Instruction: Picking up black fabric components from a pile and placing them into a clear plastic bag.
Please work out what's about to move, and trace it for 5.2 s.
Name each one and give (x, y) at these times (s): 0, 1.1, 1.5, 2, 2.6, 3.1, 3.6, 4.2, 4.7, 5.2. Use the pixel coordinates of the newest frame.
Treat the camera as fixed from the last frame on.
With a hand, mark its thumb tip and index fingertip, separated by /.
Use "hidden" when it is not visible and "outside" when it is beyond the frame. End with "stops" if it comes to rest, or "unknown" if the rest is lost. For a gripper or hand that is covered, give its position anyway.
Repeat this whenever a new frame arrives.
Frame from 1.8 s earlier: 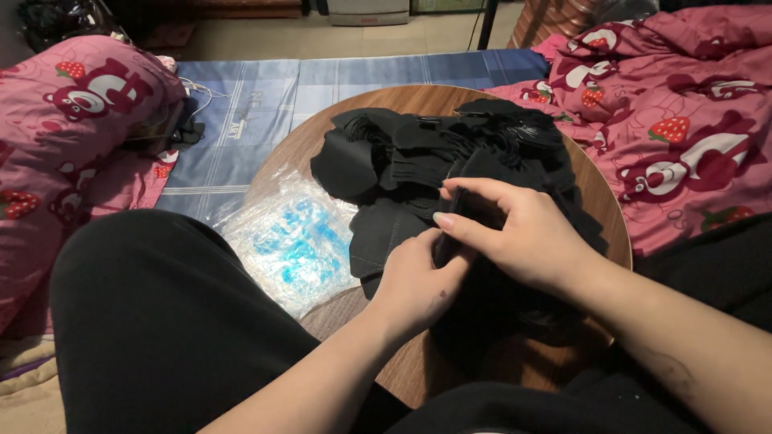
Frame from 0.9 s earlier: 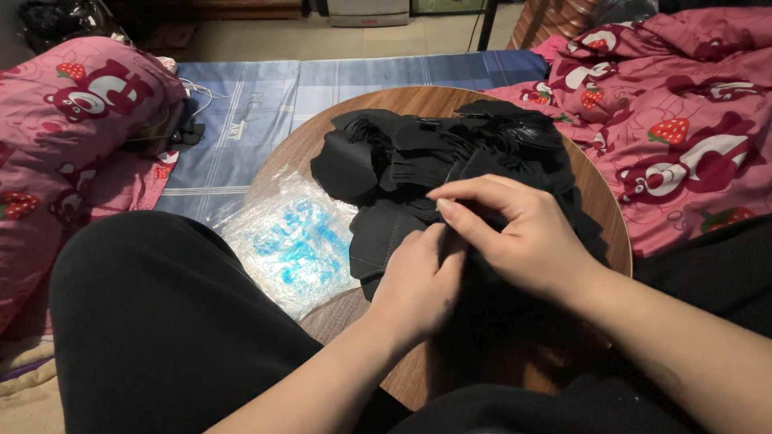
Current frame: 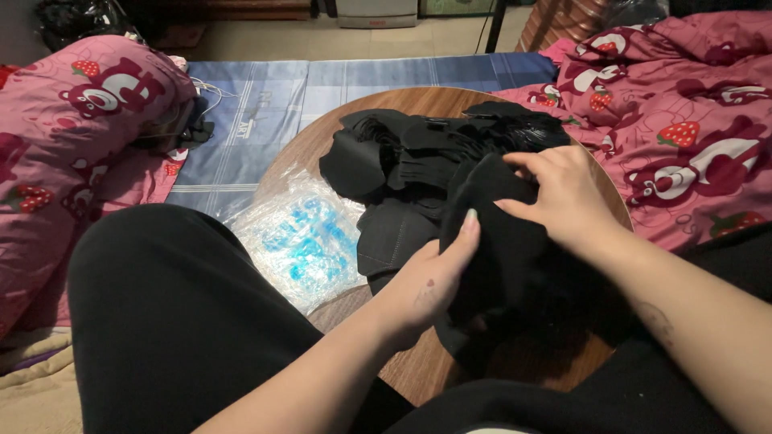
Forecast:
stack of black fabric pieces: (485, 241) (428, 231) (426, 233) (467, 235) (468, 238) (461, 237) (463, 245) (447, 224) (497, 260) (501, 268)
black fabric piece: (501, 181) (480, 196) (474, 215) hidden hidden hidden hidden hidden hidden hidden
left hand: (496, 197)/(499, 252) (421, 188)/(466, 212) (425, 180)/(476, 208) (467, 205)/(494, 233) (481, 215)/(483, 240) (498, 225)/(495, 259) (475, 230)/(466, 269) (422, 182)/(446, 204) (525, 236)/(513, 279) (519, 246)/(509, 287)
right hand: (501, 205)/(508, 159) (500, 166)/(501, 156) (489, 180)/(485, 168) (481, 193)/(470, 181) (477, 195)/(462, 181) (465, 215)/(448, 169) (457, 230)/(438, 191) (504, 193)/(501, 203) (511, 191)/(486, 174) (495, 200)/(489, 183)

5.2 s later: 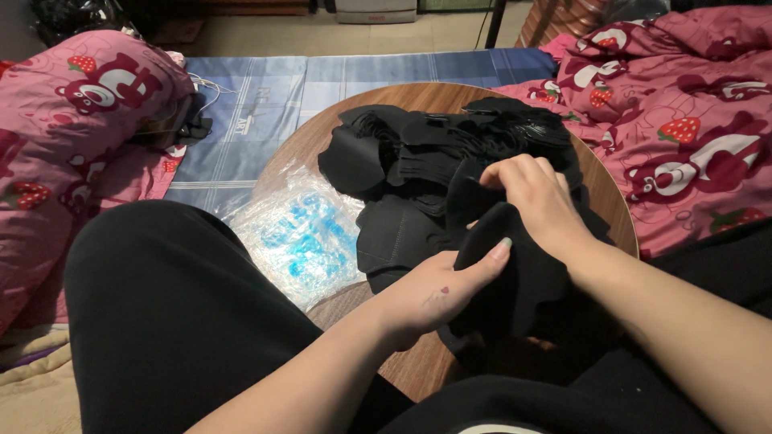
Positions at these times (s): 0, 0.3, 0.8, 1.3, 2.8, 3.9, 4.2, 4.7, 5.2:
stack of black fabric pieces: (501, 265) (501, 267) (501, 268) (488, 258) (463, 234) (461, 233) (462, 228) stops
black fabric piece: (468, 190) (468, 190) (471, 192) (548, 135) hidden hidden hidden hidden hidden
left hand: (519, 243)/(509, 284) (523, 242)/(510, 281) (518, 244)/(504, 280) (493, 230)/(516, 264) (486, 205)/(480, 223) (467, 252)/(467, 248) (463, 249)/(466, 250) (468, 245)/(468, 252) (466, 243)/(468, 253)
right hand: (495, 196)/(489, 179) (492, 197)/(483, 184) (476, 211)/(471, 184) (578, 103)/(589, 126) (473, 198)/(468, 176) (441, 204)/(444, 173) (440, 208)/(439, 176) (445, 208)/(440, 177) (446, 211)/(438, 178)

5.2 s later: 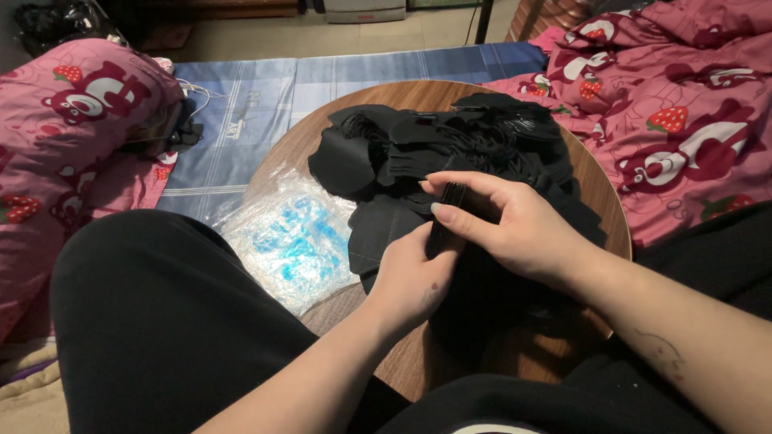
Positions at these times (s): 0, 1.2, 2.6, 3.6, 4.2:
stack of black fabric pieces: (448, 224) (467, 230) (465, 237) (458, 229) (458, 234)
left hand: (457, 241)/(459, 251) (492, 235)/(483, 269) (468, 216)/(463, 242) (451, 195)/(479, 214) (467, 191)/(470, 220)
right hand: (434, 210)/(426, 177) (472, 204)/(473, 174) (549, 102)/(564, 102) (459, 195)/(456, 177) (460, 199)/(452, 175)

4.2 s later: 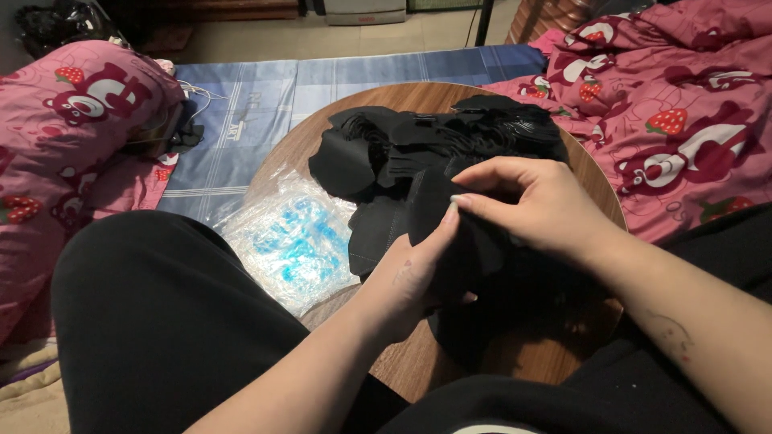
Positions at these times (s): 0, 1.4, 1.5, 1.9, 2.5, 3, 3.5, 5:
stack of black fabric pieces: (458, 235) (428, 214) (436, 218) (471, 237) (449, 242) (423, 231) (452, 231) (449, 246)
black fabric piece: hidden hidden hidden hidden (513, 141) (466, 198) hidden hidden
left hand: (467, 193)/(470, 222) (405, 154)/(416, 192) (445, 153)/(437, 202) (493, 214)/(480, 255) (446, 198)/(477, 232) (430, 184)/(478, 218) (453, 195)/(474, 212) (478, 236)/(469, 261)
right hand: (460, 201)/(453, 177) (484, 205)/(475, 175) (485, 179)/(478, 173) (472, 220)/(475, 171) (534, 118)/(546, 123) (481, 169)/(481, 152) (460, 195)/(451, 175) (430, 230)/(411, 199)

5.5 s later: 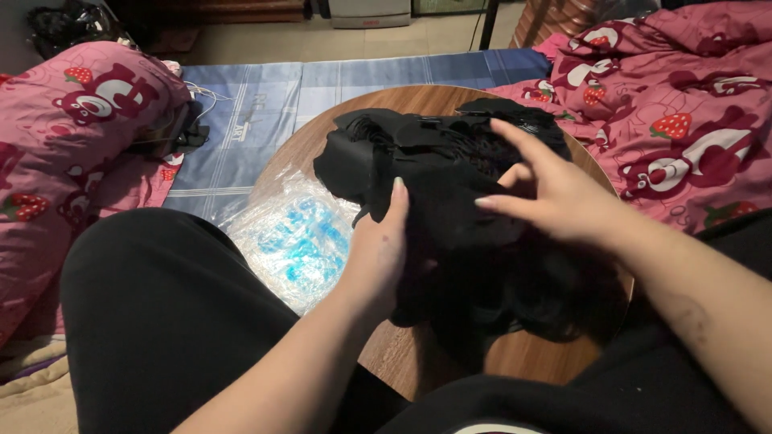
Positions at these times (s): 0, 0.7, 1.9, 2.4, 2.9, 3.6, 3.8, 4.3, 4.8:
stack of black fabric pieces: (434, 223) (465, 239) (451, 236) (462, 236) (458, 237) (453, 246) (453, 248) (444, 225) (474, 226)
left hand: (400, 176)/(413, 194) (469, 211)/(462, 249) (443, 189)/(478, 228) (461, 198)/(484, 231) (472, 181)/(471, 225) (485, 220)/(485, 261) (470, 218)/(479, 266) (425, 187)/(443, 203) (468, 182)/(468, 236)
right hand: (485, 204)/(491, 123) (483, 215)/(481, 168) (473, 189)/(465, 180) (467, 198)/(455, 185) (494, 200)/(486, 182) (440, 227)/(423, 202) (439, 234)/(422, 185) (502, 231)/(484, 198) (485, 193)/(479, 201)

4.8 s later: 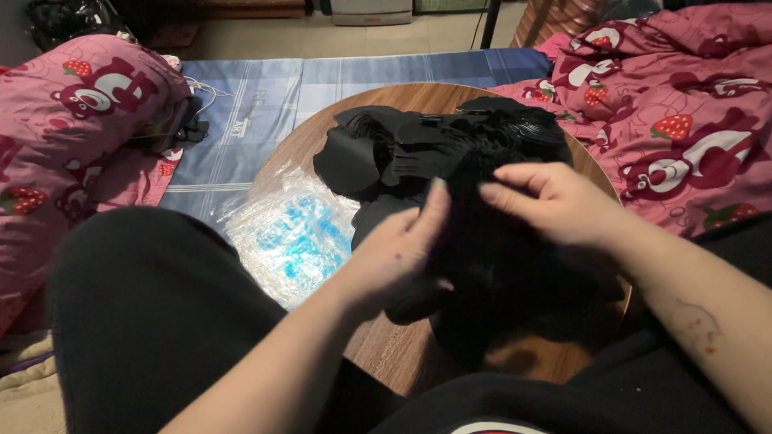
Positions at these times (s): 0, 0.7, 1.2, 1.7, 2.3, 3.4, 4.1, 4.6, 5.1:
stack of black fabric pieces: (473, 223) (471, 192) (467, 211) (468, 213) (452, 207) (481, 232) (499, 212) (467, 245) (464, 248)
clear plastic bag: hidden (290, 242) (295, 229) (296, 244) (353, 169) (411, 240) (396, 174) (447, 162) (447, 167)
left hand: (468, 177)/(466, 232) (276, 229)/(245, 244) (279, 206)/(259, 237) (248, 241)/(228, 240) (327, 146)/(325, 160) (371, 176)/(377, 184) (351, 159)/(387, 164) (417, 192)/(435, 189) (420, 191)/(441, 192)
right hand: (484, 191)/(478, 198) (491, 175)/(485, 178) (478, 188)/(472, 189) (478, 190)/(471, 192) (476, 173)/(454, 177) (483, 206)/(481, 216) (506, 180)/(496, 171) (459, 228)/(444, 211) (462, 233)/(451, 223)

